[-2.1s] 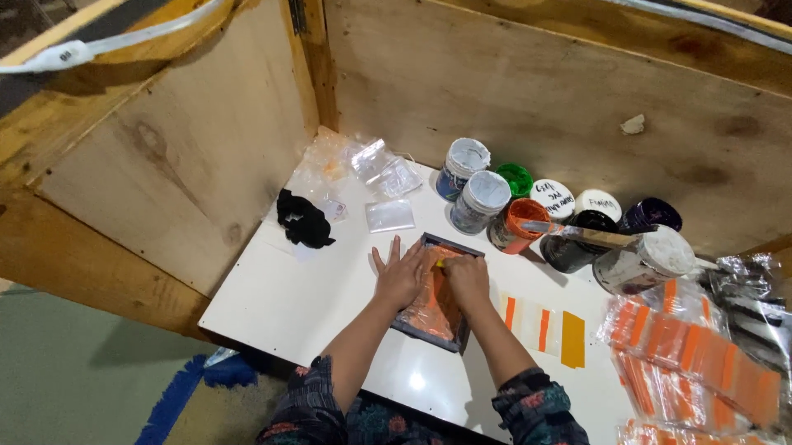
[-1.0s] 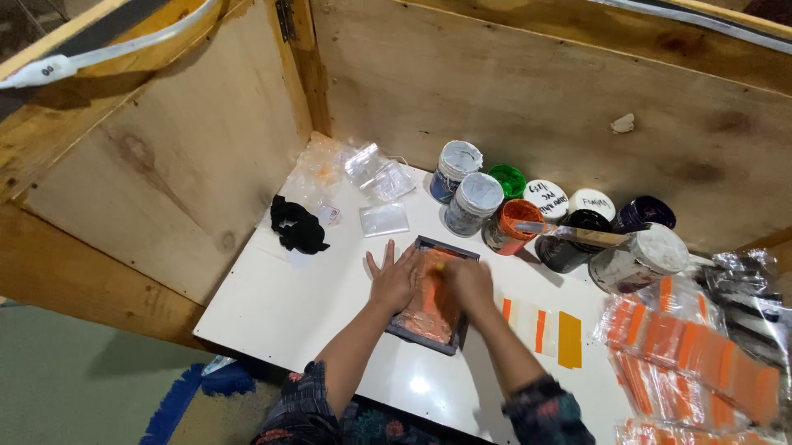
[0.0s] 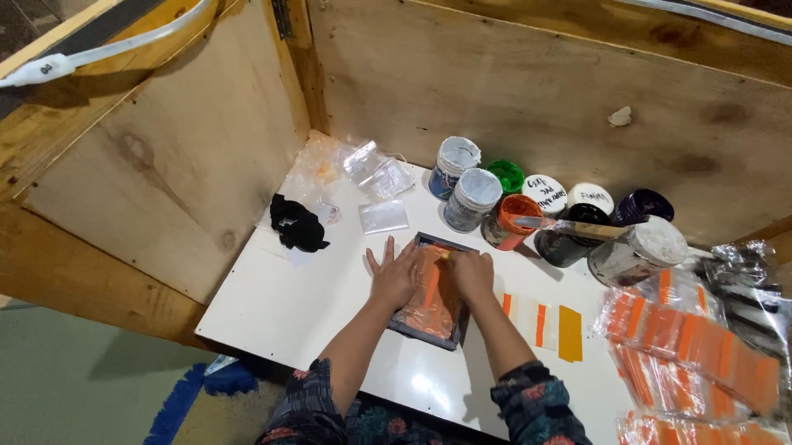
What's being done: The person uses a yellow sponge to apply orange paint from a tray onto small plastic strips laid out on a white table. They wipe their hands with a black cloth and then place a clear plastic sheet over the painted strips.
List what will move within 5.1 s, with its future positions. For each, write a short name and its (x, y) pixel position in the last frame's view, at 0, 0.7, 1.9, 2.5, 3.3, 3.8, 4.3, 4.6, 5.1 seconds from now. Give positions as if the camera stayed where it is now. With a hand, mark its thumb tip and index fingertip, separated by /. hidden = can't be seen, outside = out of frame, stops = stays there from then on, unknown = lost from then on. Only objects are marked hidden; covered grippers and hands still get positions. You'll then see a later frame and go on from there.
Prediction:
dark printing frame with orange paint: (433, 290) (433, 290) (436, 291) (436, 289) (433, 289) (433, 287) (377, 281) (348, 294) (343, 296)
yellow sponge squeegee: (447, 257) (438, 258) (419, 321) (419, 321) (419, 321) (419, 321) (361, 319) (333, 332) (327, 334)
left hand: (414, 266)/(417, 249) (413, 264)/(416, 248) (417, 270)/(401, 248) (403, 284)/(406, 251) (403, 284)/(405, 250) (402, 285)/(405, 251) (351, 268)/(347, 247) (323, 291)/(317, 257) (317, 277)/(314, 270)
right hand: (453, 262)/(452, 268) (444, 262)/(439, 268) (484, 337)/(500, 313) (480, 340)/(491, 318) (482, 340)/(492, 319) (482, 340)/(491, 319) (483, 340)/(498, 314) (485, 340)/(498, 317) (533, 339)/(541, 325)

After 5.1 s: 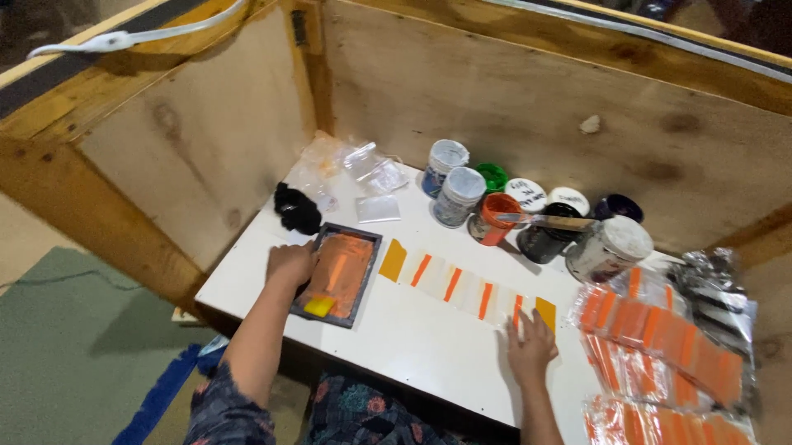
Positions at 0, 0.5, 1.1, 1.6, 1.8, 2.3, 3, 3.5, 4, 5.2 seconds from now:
plastic strip with orange stripes: (468, 292) (472, 292) (474, 290) (493, 303) (524, 322) (656, 335) stops
black cloth: (297, 209) (297, 209) (297, 209) (297, 209) (297, 209) (297, 209) (297, 209) (297, 209) (297, 209) (450, 285)
left hand: (314, 255)/(311, 250) (408, 248)/(407, 245) (419, 252)/(419, 247) (432, 263)/(433, 258) (458, 276)/(460, 263) (579, 281)/(579, 265) (593, 270)/(591, 255) (570, 280)/(557, 269) (442, 244)/(438, 237) (435, 252)/(431, 241)
right hand: (509, 321)/(518, 311) (537, 307)/(545, 304) (532, 308)/(534, 299) (554, 324)/(558, 316) (589, 351)/(596, 339) (730, 370)/(737, 366) (729, 360)/(725, 351) (738, 350)/(746, 346) (497, 305)/(498, 299) (508, 298)/(509, 288)

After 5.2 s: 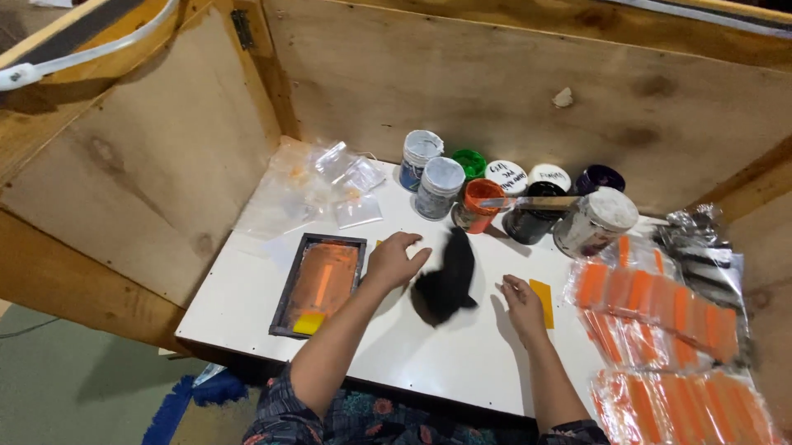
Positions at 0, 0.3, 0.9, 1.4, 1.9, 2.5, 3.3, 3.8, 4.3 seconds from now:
black cloth: (445, 282) (464, 296) (436, 256) (442, 238) (429, 244) (433, 282) (511, 300) (513, 274) (512, 256)
left hand: (426, 250)/(419, 238) (448, 302)/(446, 282) (423, 272)/(416, 252) (421, 250)/(415, 227) (408, 261)/(404, 241) (412, 324)/(407, 297) (504, 334)/(504, 305) (500, 301)/(505, 277) (501, 278)/(503, 257)
right hand: (505, 285)/(505, 275) (468, 304)/(466, 279) (422, 273)/(422, 251) (419, 249)/(421, 228) (412, 258)/(412, 239) (416, 318)/(414, 294) (500, 329)/(509, 304) (502, 296)/(510, 276) (502, 275)/(509, 257)

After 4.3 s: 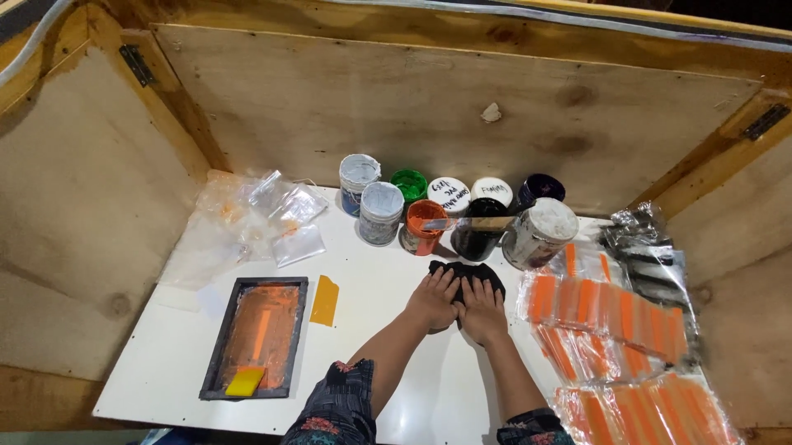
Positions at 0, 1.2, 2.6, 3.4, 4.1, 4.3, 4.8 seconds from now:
black cloth: (467, 278) (370, 259) (363, 326) (351, 331) (431, 368) (470, 364) (421, 329)
left hand: (454, 306)/(457, 281) (342, 273)/(344, 248) (355, 373)/(343, 342) (344, 360)/(322, 328) (430, 420)/(427, 374) (458, 394)/(460, 350) (415, 313)/(402, 283)
right hand: (457, 300)/(464, 278) (358, 282)/(356, 255) (363, 368)/(357, 333) (346, 360)/(336, 332) (430, 420)/(431, 381) (475, 388)/(475, 369) (410, 343)/(412, 318)

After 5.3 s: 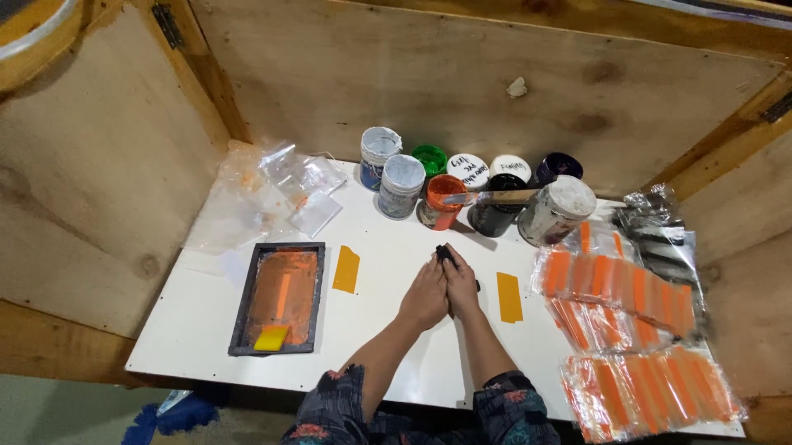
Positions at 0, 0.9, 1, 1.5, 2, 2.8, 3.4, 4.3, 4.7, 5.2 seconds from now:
black cloth: (445, 262) (459, 276) (458, 274) (454, 279) (458, 288) (441, 291) (440, 296) (457, 296) (438, 283) (443, 293)
left hand: (445, 289)/(448, 265) (444, 284)/(441, 259) (440, 279)/(438, 257) (442, 278)/(439, 259) (453, 313)/(462, 292) (432, 287)/(424, 272) (420, 284)/(421, 268) (443, 311)/(450, 288) (427, 287)/(420, 285) (446, 303)/(441, 304)
right hand: (444, 259)/(441, 246) (432, 276)/(438, 251) (426, 286)/(427, 262) (445, 296)/(438, 296) (472, 284)/(469, 270) (441, 301)/(436, 291) (431, 307)/(436, 310) (451, 294)/(453, 304) (460, 301)/(458, 281) (449, 305)/(441, 289)

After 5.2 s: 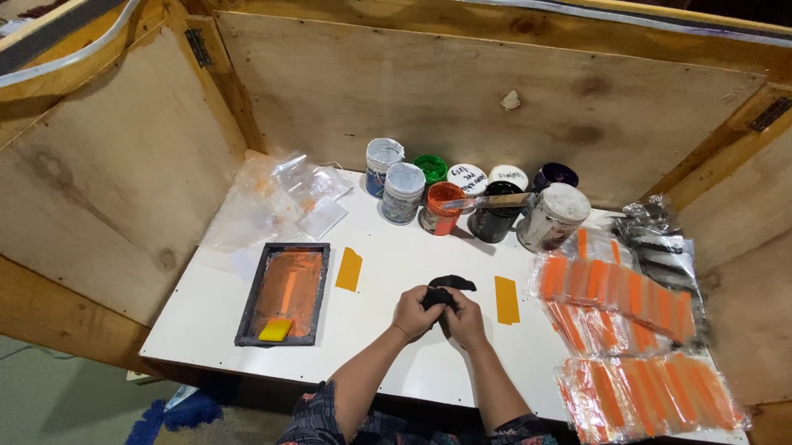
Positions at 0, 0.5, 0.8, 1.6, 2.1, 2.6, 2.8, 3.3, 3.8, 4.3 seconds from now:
black cloth: (441, 294) (448, 299) (448, 303) (376, 251) (207, 250) (213, 254) stops
clear plastic sheet: (291, 174) (291, 174) (291, 174) (291, 174) (291, 174) (291, 174) (291, 174) (291, 174) (303, 174) (401, 246)
left hand: (442, 303)/(437, 303) (448, 308)/(450, 290) (445, 314)/(452, 297) (376, 251)/(368, 247) (237, 232)/(172, 239) (353, 236)/(350, 224) (329, 230)/(326, 225) (337, 210)/(327, 205) (311, 203)/(319, 186) (436, 279)/(421, 280)
right hand: (446, 305)/(438, 289) (453, 304)/(462, 296) (458, 307)/(450, 296) (450, 300)/(448, 294) (446, 299)/(445, 294) (451, 299)/(449, 295) (448, 303)/(447, 295) (445, 304)/(442, 297) (444, 304)/(442, 298) (437, 302)/(452, 276)

